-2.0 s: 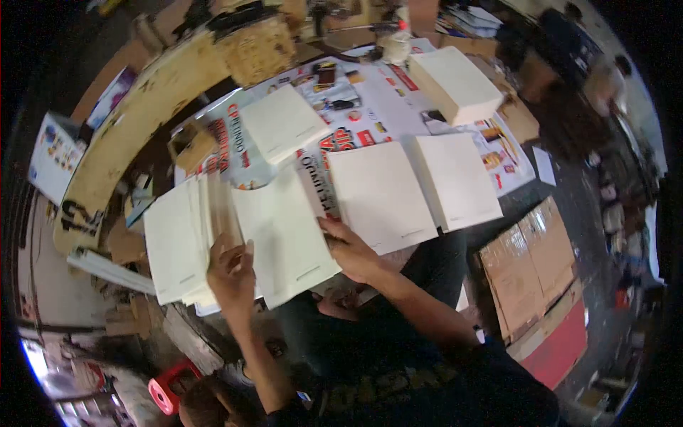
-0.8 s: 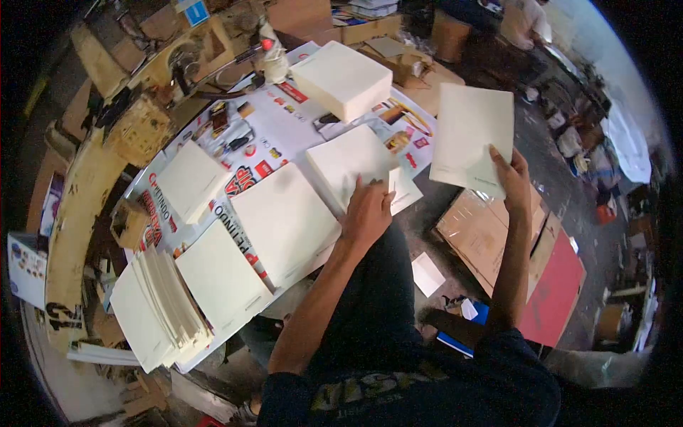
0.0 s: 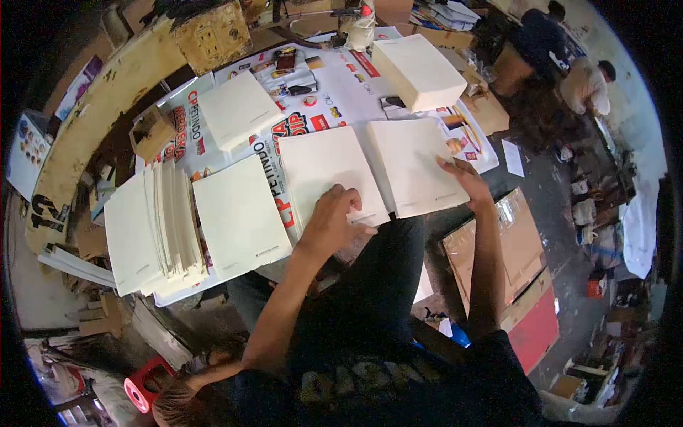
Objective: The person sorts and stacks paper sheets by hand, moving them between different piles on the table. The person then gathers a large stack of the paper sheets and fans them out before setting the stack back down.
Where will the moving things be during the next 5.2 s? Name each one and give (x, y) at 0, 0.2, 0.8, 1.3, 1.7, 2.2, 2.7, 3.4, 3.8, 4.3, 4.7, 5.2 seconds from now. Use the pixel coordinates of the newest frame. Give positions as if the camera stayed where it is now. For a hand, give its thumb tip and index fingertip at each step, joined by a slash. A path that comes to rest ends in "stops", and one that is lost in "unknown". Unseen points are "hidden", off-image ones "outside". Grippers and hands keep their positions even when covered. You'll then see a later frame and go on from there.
bunch of cream paper sheets: (418, 168) (420, 164) (334, 180) (233, 213) (124, 223) (132, 232) stops
bunch of cream paper sheets: hidden hidden hidden hidden (397, 165) (413, 164) (414, 166) (297, 180) (230, 216) (381, 184) (536, 185) (428, 161)
left hand: (371, 222)/(356, 204) (331, 204)/(321, 205) (239, 253)/(235, 244) (198, 238)/(190, 233) (103, 248)/(98, 236) (284, 210)/(275, 192) (295, 216)/(291, 213) (160, 259)/(177, 235) (198, 230)/(182, 218) (342, 176)/(344, 167) (447, 197)/(442, 182) (378, 217)/(366, 189)
right hand: (442, 158)/(439, 158) (438, 164)/(434, 158) (350, 176)/(345, 167) (248, 213)/(241, 203) (352, 188)/(343, 180) (453, 176)/(461, 167) (448, 179)/(446, 169) (330, 185)/(336, 174) (264, 215)/(253, 201) (413, 201)/(414, 186) (552, 200)/(551, 190) (468, 160)/(461, 157)

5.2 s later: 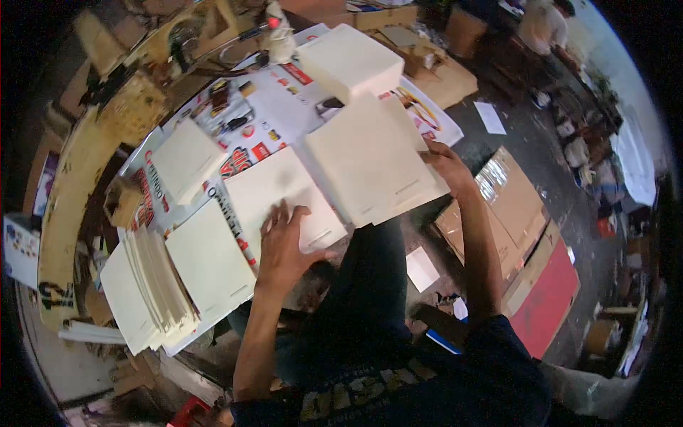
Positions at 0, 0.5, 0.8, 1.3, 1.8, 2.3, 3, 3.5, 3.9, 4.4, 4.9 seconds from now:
bunch of cream paper sheets: (376, 158) (334, 170) (282, 214) (202, 270) (114, 292) (127, 297) stops
bunch of cream paper sheets: hidden hidden hidden hidden (348, 171) (367, 167) (281, 203) (265, 207) (235, 229) (200, 289) (374, 181)
left hand: (327, 237)/(307, 213) (244, 291)/(222, 266) (220, 295)/(211, 280) (187, 292)/(177, 282) (104, 306)/(96, 301) (241, 257)/(229, 240) (242, 303)/(218, 275) (191, 306)/(193, 313) (162, 322)/(175, 308) (182, 306)/(165, 289) (313, 194)/(304, 176)
right hand: (417, 145)/(412, 143) (365, 164)/(361, 153) (310, 187)/(310, 178) (220, 260)/(214, 240) (337, 176)/(352, 145) (406, 170)/(414, 151) (330, 187)/(327, 177) (290, 197)/(291, 182) (253, 224)/(266, 196) (230, 269)/(226, 249) (411, 199)/(407, 182)

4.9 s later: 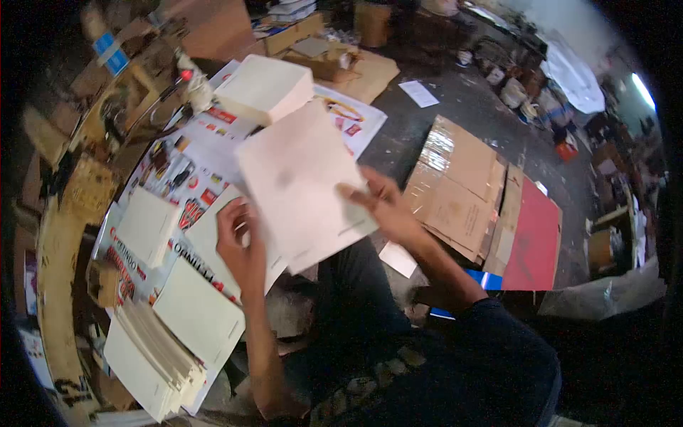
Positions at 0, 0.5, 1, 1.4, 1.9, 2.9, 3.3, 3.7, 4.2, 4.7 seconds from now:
bunch of cream paper sheets: (305, 185) (395, 128) (309, 176) (249, 222) (226, 253) (134, 364) stops
bunch of cream paper sheets: hidden hidden hidden hidden hidden (298, 179) (296, 183) (293, 183) (263, 209) (247, 244)
left hand: (258, 215)/(246, 203) (326, 189)/(319, 191) (266, 264)/(253, 262) (237, 334)/(208, 314) (172, 379)/(175, 357) (123, 379)/(113, 383) (278, 268)/(256, 257) (232, 283)/(233, 290) (230, 320)/(197, 300) (207, 338)/(209, 340)
right hand: (343, 188)/(338, 175) (421, 130)/(416, 125) (337, 152)/(332, 152) (274, 209)/(267, 193) (235, 249)/(238, 229) (337, 171)/(339, 154) (336, 168)/(336, 155) (327, 172)/(326, 157) (296, 196)/(292, 182) (264, 239)/(262, 221)

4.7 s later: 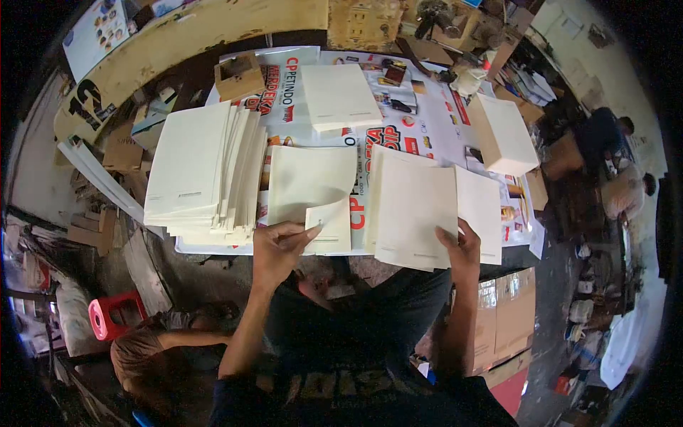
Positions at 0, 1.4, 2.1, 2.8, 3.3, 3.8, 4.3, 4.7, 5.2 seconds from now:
bunch of cream paper sheets: (416, 211) (303, 216) (561, 270) (476, 219) (405, 206) (339, 191) (221, 145) (185, 158) (187, 162)
bunch of cream paper sheets: hidden hidden hidden hidden hidden hidden (501, 223) (479, 218) (502, 227)
left hand: (314, 231)/(311, 234) (309, 227)/(300, 216) (500, 259)/(499, 241) (427, 242)/(423, 222) (327, 247)/(331, 226) (250, 207)/(255, 203) (166, 179)/(168, 160) (160, 160)/(139, 154) (432, 249)/(430, 235)
right hand: (439, 228)/(445, 215) (374, 223)/(365, 208) (569, 285)/(567, 281) (506, 222)/(502, 219) (448, 214)/(438, 212) (364, 200)/(367, 189) (392, 226)/(388, 194) (496, 240)/(510, 235) (517, 244)/(520, 238)

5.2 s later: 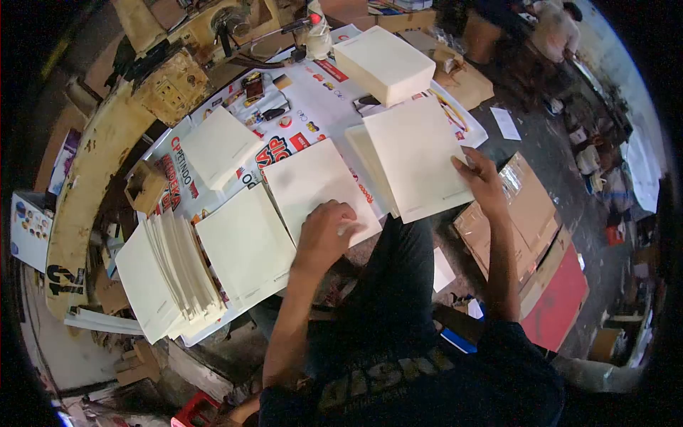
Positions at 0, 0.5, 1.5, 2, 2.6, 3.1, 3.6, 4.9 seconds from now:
bunch of cream paper sheets: (418, 158) (414, 166) (303, 210) (307, 210) (238, 265) (273, 240) (535, 148) (397, 153)
left hand: (362, 227)/(350, 215) (297, 229)/(298, 229) (279, 300)/(268, 285) (246, 295)/(247, 293) (219, 297)/(213, 284) (247, 271)/(233, 251) (448, 189)/(440, 174) (297, 225)/(297, 225)
right hand: (453, 160)/(455, 151) (445, 168)/(441, 159) (342, 207)/(341, 193) (346, 205)/(344, 190) (262, 268)/(259, 243) (344, 210)/(315, 212) (548, 166)/(545, 157) (439, 142)/(435, 131)

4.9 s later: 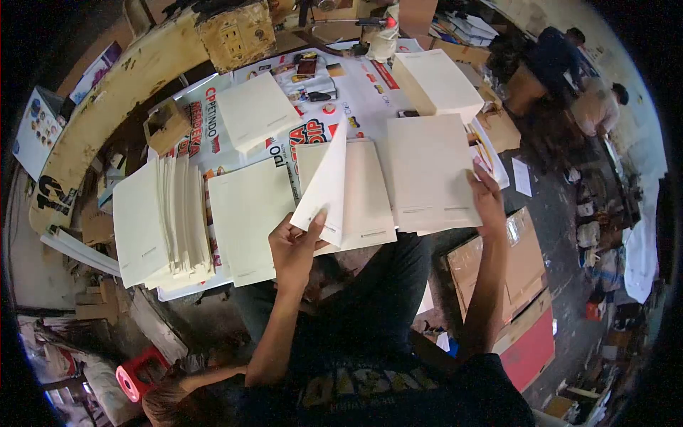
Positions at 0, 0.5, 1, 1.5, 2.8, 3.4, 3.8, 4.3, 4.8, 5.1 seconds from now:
bunch of cream paper sheets: (432, 173) (351, 195) (314, 180) (239, 226) (135, 219) stops
bunch of cream paper sheets: hidden hidden hidden (405, 187) (441, 187) (341, 193) (301, 196) (259, 231) (521, 192) (530, 207)
left hand: (323, 210)/(321, 211) (268, 262)/(260, 258) (198, 264)/(205, 262) (203, 263)/(187, 244) (326, 212)/(320, 217) (267, 265)/(253, 231) (180, 257)/(197, 237) (243, 241)/(230, 226) (456, 211)/(451, 185) (460, 211)/(454, 197)
right hand: (469, 175)/(468, 164) (382, 197)/(388, 176) (342, 182)/(352, 152) (272, 247)/(269, 206) (467, 198)/(469, 186) (365, 192)/(373, 188) (336, 199)/(335, 187) (302, 223)/(292, 209) (541, 213)/(539, 202) (546, 222)/(544, 214)

